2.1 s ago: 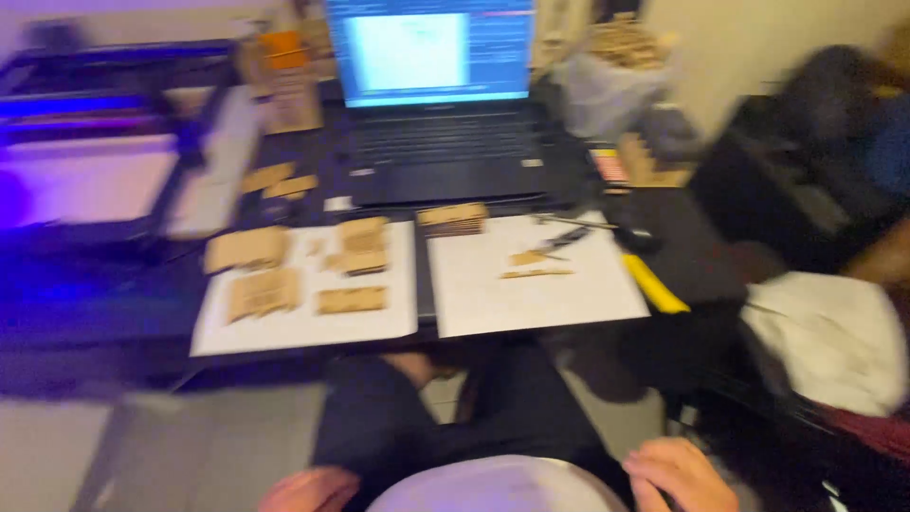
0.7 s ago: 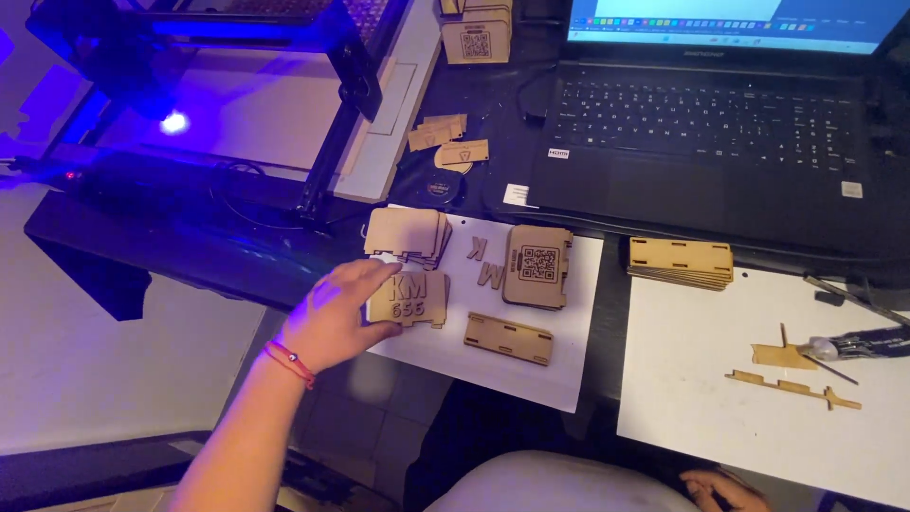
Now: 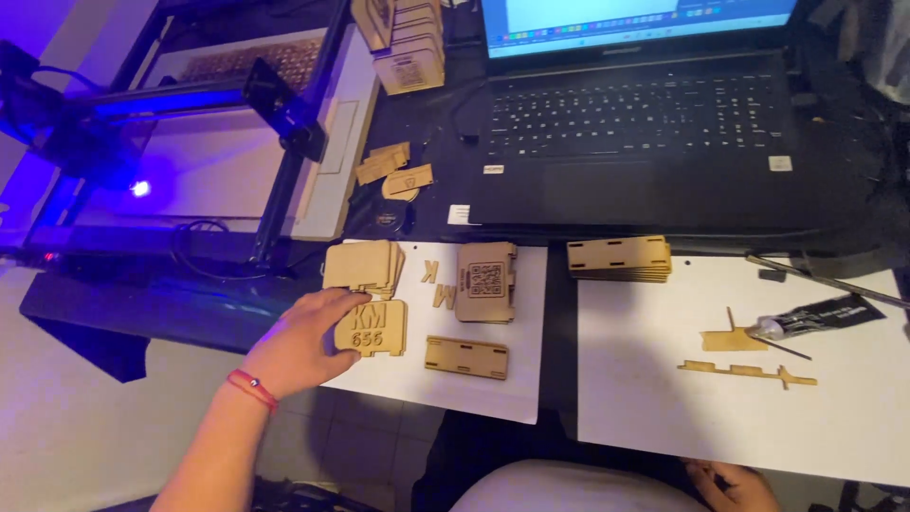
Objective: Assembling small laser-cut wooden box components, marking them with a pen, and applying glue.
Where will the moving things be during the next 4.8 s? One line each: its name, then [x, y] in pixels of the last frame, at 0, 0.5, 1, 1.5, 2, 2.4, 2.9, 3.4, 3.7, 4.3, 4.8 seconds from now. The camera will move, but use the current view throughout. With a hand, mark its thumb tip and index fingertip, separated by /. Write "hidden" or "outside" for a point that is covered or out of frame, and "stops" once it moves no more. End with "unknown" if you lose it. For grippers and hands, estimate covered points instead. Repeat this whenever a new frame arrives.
wooden letter M: [444, 296] [444, 296] [444, 296] [444, 296] [444, 296] [438, 286] [431, 294] [436, 279] [438, 268] stops
left hand: [354, 357]/[367, 299] [399, 292]/[429, 274] [422, 269]/[404, 271] [412, 276]/[418, 255] [436, 306]/[442, 278] [426, 294]/[436, 276] [428, 304]/[435, 287] [428, 287]/[438, 271] [438, 277]/[437, 259] [424, 292]/[436, 277] [457, 370]/[455, 344]
right hand: [693, 472]/[685, 464] [705, 470]/[693, 462] [702, 463]/[692, 454] [698, 459]/[685, 451] [702, 459]/[692, 449] [703, 455]/[694, 449] [703, 456]/[691, 446] [704, 455]/[693, 446] [704, 455]/[693, 447] [708, 455]/[695, 447] [702, 461]/[690, 449]

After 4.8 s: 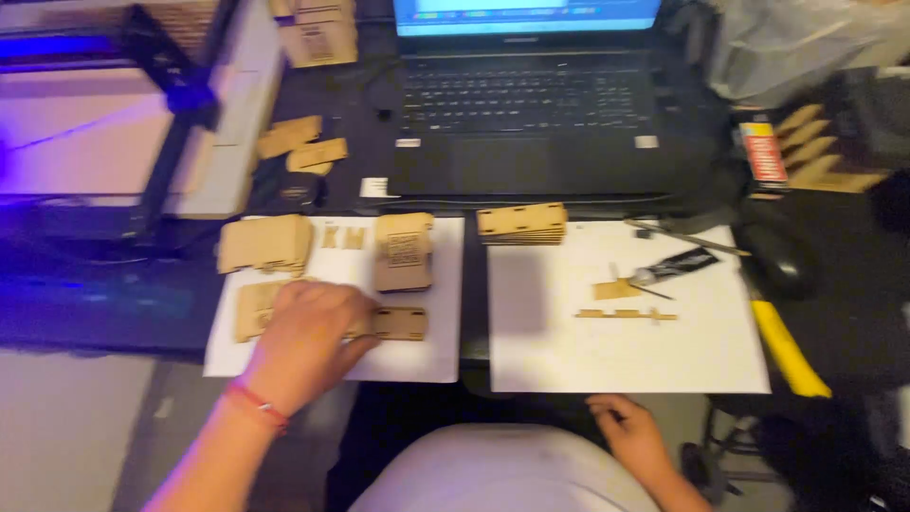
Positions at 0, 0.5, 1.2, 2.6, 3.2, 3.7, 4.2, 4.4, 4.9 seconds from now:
slotted rectangular wooden panel: [387, 323] [532, 348] [568, 324] [539, 304] stops
thin dark pen: [688, 238] [688, 238] [688, 238] [688, 238] [679, 230] [664, 323] [649, 321] [646, 321] [632, 322]
left hand: [374, 345]/[371, 317] [528, 365]/[515, 337] [533, 314]/[545, 302] [536, 300]/[545, 294] [532, 300]/[544, 298] stops
right hand: [599, 411]/[589, 403] [617, 404]/[600, 380] [664, 329]/[644, 308] [681, 298]/[673, 287] [717, 245]/[714, 234] [609, 322]/[610, 309] [597, 317]/[602, 310] [595, 314]/[599, 308] [574, 310]/[577, 303]

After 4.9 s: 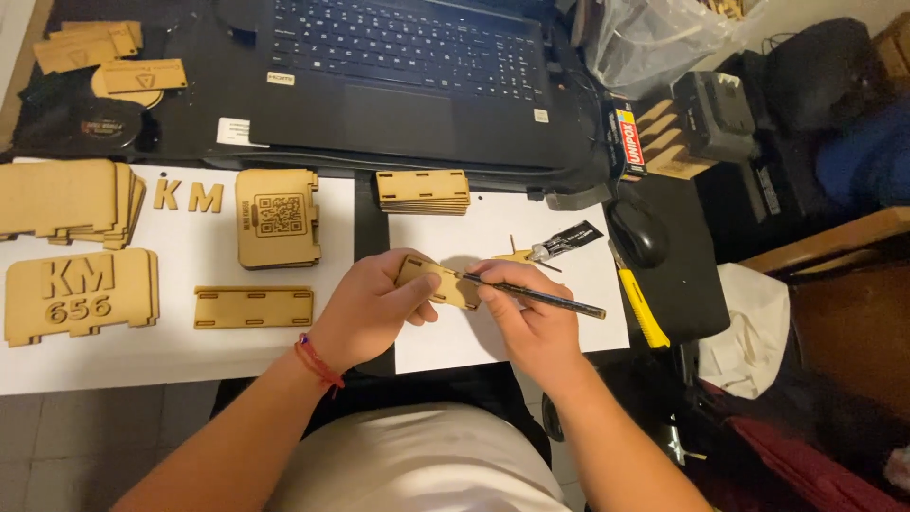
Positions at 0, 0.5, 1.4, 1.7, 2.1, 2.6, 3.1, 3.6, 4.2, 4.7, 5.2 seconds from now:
slotted rectangular wooden panel: [438, 282] [435, 277] [446, 262] [439, 262] [443, 267] stops
thin dark pen: [535, 294] [503, 304] [475, 300] [465, 311] [545, 272] [517, 286] [516, 279] [526, 274] [513, 278] [505, 279] [516, 290]
left hand: [433, 275]/[442, 278] [437, 279]/[442, 290] [406, 256]/[432, 265] [414, 252]/[443, 265] [415, 247]/[446, 252] [412, 252]/[436, 271] [412, 252]/[431, 284] stops
right hand: [480, 284]/[482, 277] [450, 285]/[454, 278] [427, 291]/[431, 284] [418, 292]/[420, 283] [498, 265]/[502, 263] [474, 270]/[477, 265] [469, 270]/[472, 266] [479, 264]/[481, 260] [467, 266]/[469, 262] [457, 269]/[461, 264] [470, 273]/[475, 272]

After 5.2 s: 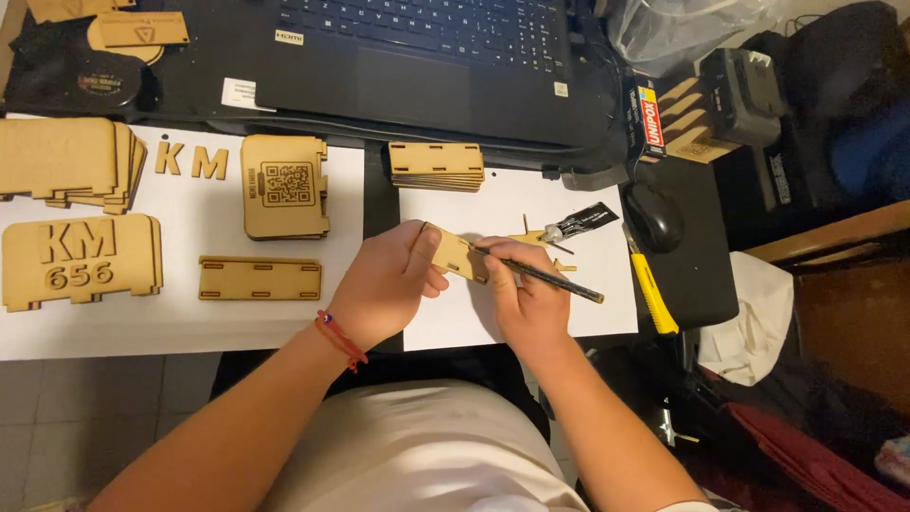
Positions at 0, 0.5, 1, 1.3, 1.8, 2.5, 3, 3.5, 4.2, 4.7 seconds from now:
slotted rectangular wooden panel: [456, 253] [464, 258] [472, 261] [459, 234] [398, 180] [356, 159] [346, 177] [383, 215] [417, 241] [415, 233]
thin dark pen: [537, 273] [616, 275] [541, 294] [558, 273] [451, 243] [383, 285] [377, 318] hidden hidden [633, 264]
left hand: [430, 229]/[444, 263] [428, 233]/[441, 264] [429, 244]/[447, 276] [404, 223]/[434, 253] [344, 198]/[383, 194] [301, 195]/[347, 188] [303, 201]/[342, 193] [340, 223]/[369, 210] [372, 245]/[402, 245] [384, 248]/[394, 233]
right hand: [486, 253]/[491, 253] [555, 254]/[552, 257] [531, 293]/[511, 268] [532, 282]/[529, 261] [472, 260]/[474, 248] [406, 289]/[417, 282] [386, 309]/[401, 303] [640, 112]/[625, 96] [775, 19]/[774, 48] [630, 283]/[631, 265]

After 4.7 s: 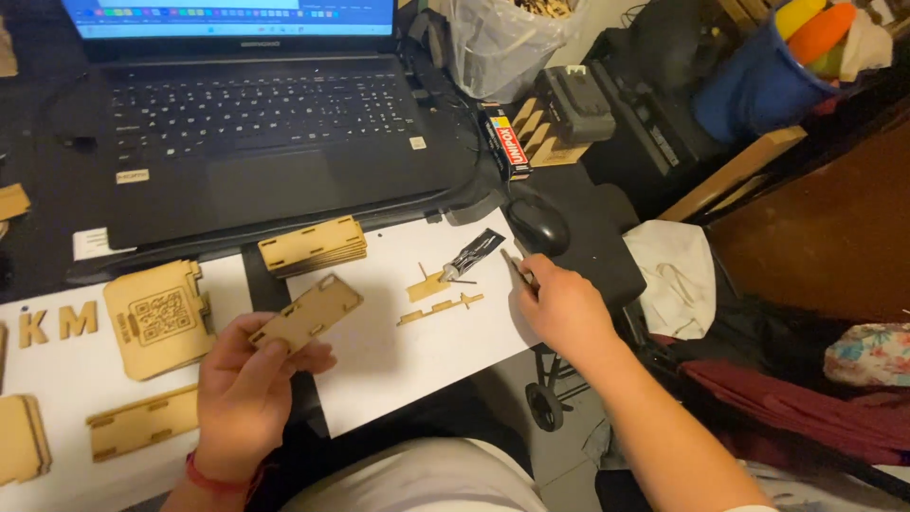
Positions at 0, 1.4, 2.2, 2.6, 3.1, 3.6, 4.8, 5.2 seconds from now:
slotted rectangular wooden panel: [306, 316] [398, 334] [395, 341] [397, 343] [389, 356] [393, 363] [384, 343] [439, 402]
thin dark pen: [522, 276] [497, 286] stops
yellow utility knife: hidden [480, 427] [474, 427] [472, 437] [462, 432] [455, 398] [468, 422] [518, 427]
left hand: [277, 341]/[284, 323] [364, 382]/[371, 347] [369, 387]/[373, 361] [369, 392]/[372, 367] [364, 394]/[368, 379] [375, 405]/[371, 382] [353, 391]/[359, 374] [394, 442]/[382, 407]
right hand: [530, 292]/[528, 275] [458, 372]/[422, 332] [453, 380]/[416, 342] [448, 390]/[412, 353] [444, 381]/[429, 378] [438, 359]/[426, 367] [482, 358]/[475, 369] [494, 370]/[509, 379]

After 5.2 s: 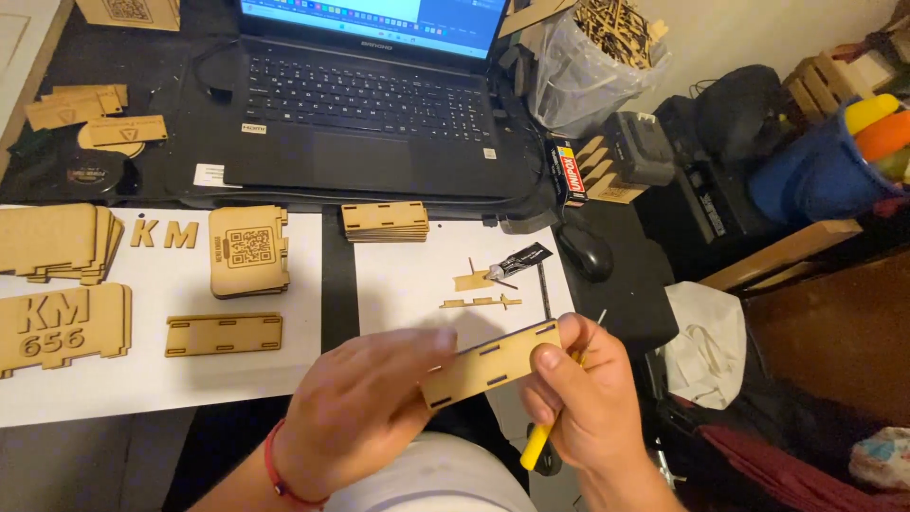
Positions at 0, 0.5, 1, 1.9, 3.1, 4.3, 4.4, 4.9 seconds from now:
slotted rectangular wooden panel: [489, 364] [495, 342] [480, 347] [492, 367] [496, 385] [483, 391] [483, 393] [486, 403]
yellow utility knife: [555, 405] [549, 398] [541, 380] hidden [458, 362] hidden hidden [451, 365]
left hand: [444, 389]/[447, 347] [460, 379]/[442, 320] [479, 394]/[470, 362] [474, 380]/[446, 419] [476, 401]/[451, 442] [463, 402]/[428, 445] [462, 402]/[420, 444] [460, 411]/[441, 446]
right hand: [543, 348]/[552, 364] [547, 331]/[562, 353] [527, 325]/[541, 343] [513, 377]/[487, 376] [492, 390]/[477, 393] [471, 392]/[468, 402] [468, 396]/[464, 406] [474, 413]/[466, 413]

